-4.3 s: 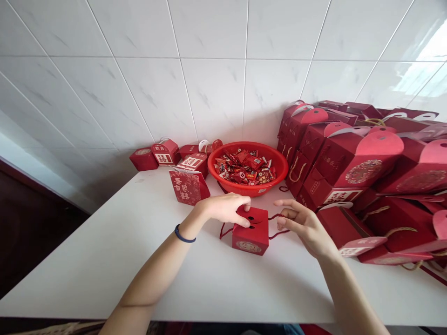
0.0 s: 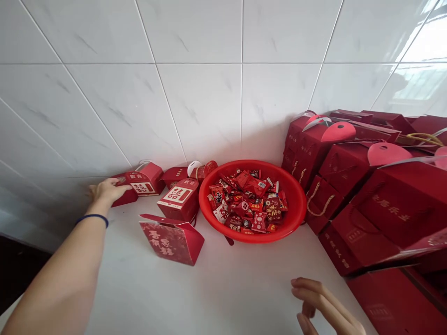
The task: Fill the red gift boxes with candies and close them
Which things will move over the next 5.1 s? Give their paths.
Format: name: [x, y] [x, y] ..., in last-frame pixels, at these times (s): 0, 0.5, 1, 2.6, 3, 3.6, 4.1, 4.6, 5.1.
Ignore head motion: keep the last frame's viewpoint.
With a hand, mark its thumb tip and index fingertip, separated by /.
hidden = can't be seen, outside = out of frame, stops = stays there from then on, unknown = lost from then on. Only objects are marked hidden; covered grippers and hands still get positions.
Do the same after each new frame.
red gift box with rounded flaps: hidden [50, 169] [288, 303] [273, 306] [271, 302] stops
red candy packets with yellow print: hidden hidden hidden hidden hidden [261, 180] [283, 176] stops

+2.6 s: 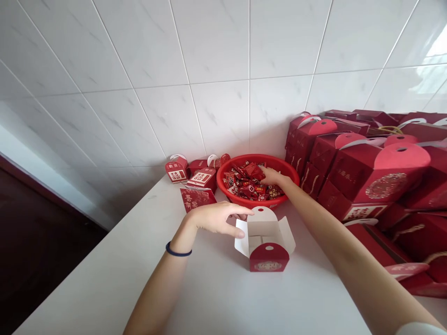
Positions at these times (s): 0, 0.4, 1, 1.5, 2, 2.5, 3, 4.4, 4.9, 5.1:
red candy packets with yellow print: hidden hidden [265, 165] [280, 159] [284, 158] [283, 159] [277, 163] [285, 160] stops
left hand: [244, 238]/[256, 215] [250, 212]/[255, 205] [247, 183]/[254, 182] [256, 183]/[258, 180] [257, 186]/[258, 185] [261, 174]/[260, 180] [266, 162]/[266, 165] [257, 193]/[259, 192] [257, 179]/[259, 182] [259, 170]/[263, 170]

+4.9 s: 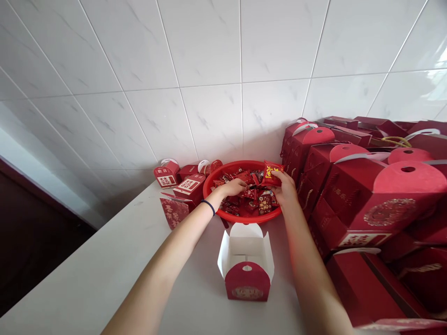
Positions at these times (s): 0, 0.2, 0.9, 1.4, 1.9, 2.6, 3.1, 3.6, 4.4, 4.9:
red candy packets with yellow print: [272, 174] [272, 174] [257, 192] [235, 215] [236, 254] [228, 293] [228, 293] [228, 293] hidden hidden
left hand: [246, 190]/[248, 193] [248, 181]/[253, 180] [239, 228]/[252, 218] [235, 259]/[242, 237] unknown
right hand: [272, 172]/[274, 171] [270, 172]/[273, 170] [265, 183]/[265, 172] [252, 211]/[250, 198] [247, 245]/[247, 241] [260, 259]/[252, 251] [273, 285]/[269, 266] [270, 303]/[265, 290] [261, 298]/[258, 271] [264, 272]/[264, 254]

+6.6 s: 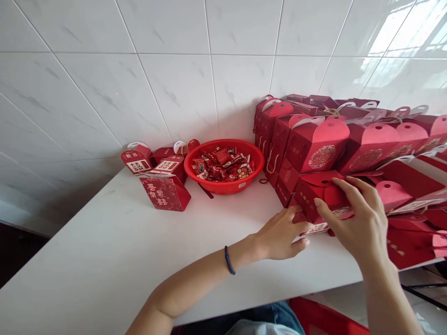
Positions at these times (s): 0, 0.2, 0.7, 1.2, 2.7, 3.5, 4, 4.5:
red gift box with white label and cord handles: [170, 168] [170, 168] [170, 168] [170, 168] [212, 180] [232, 216] [222, 220] [224, 216]
left hand: [310, 240]/[314, 234] [305, 238]/[310, 233] [307, 239]/[309, 235] [303, 238]/[310, 227] [176, 198]/[192, 140] [233, 204]/[239, 202] [196, 226]/[221, 187] [201, 224]/[219, 191]
right hand: [319, 196]/[333, 176] [316, 197]/[331, 176] [312, 199]/[327, 177] [313, 204]/[332, 178] [258, 201]/[256, 177] [250, 201]/[246, 186] [244, 205]/[241, 198] [244, 187]/[242, 187]

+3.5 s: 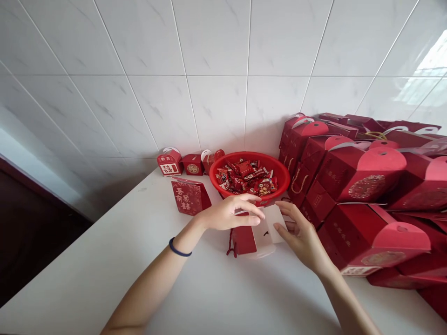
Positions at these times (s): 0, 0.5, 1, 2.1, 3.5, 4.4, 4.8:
red gift box with white label and cord handles: [254, 234] [242, 237] [244, 232] stops
left hand: [260, 224]/[265, 222] [220, 240]/[246, 202] [224, 238]/[242, 205] [230, 199]/[235, 191] [238, 183]/[249, 185] [250, 183]/[253, 184] [252, 187]/[253, 186]
right hand: [276, 222]/[273, 205] [268, 226]/[264, 216] [271, 206]/[268, 205] [244, 170]/[246, 170] [263, 159]/[263, 160] stops

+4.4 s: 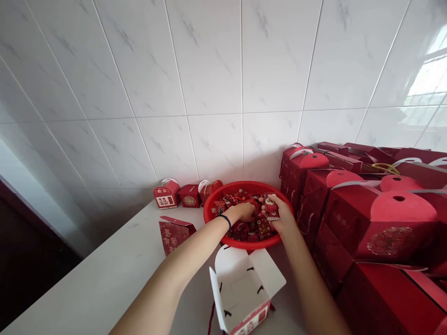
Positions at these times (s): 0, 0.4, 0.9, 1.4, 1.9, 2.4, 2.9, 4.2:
red gift box with white label and cord handles: [244, 293] [244, 293] [244, 293] [244, 293] [247, 296] [247, 298] [247, 301] [244, 307]
bunch of red and white wrapped candies: [270, 208] [270, 208] [271, 207] [259, 207] [246, 252] [239, 253] [238, 309] hidden
small red candy packet: hidden hidden [247, 212] [234, 321] [234, 321] [234, 321] hidden hidden
left hand: [250, 220]/[254, 220] [253, 225]/[254, 222] [256, 201]/[250, 210] [244, 250]/[253, 255] [228, 264]/[226, 270] [218, 272]/[221, 270] [211, 280]/[220, 267] [225, 299]/[227, 270]
right hand: [265, 195]/[265, 196] [265, 194]/[265, 196] [266, 195]/[266, 196] [251, 204]/[252, 206] [238, 265]/[237, 268] [234, 254]/[239, 261] [236, 258]/[232, 261] outside/[243, 301]

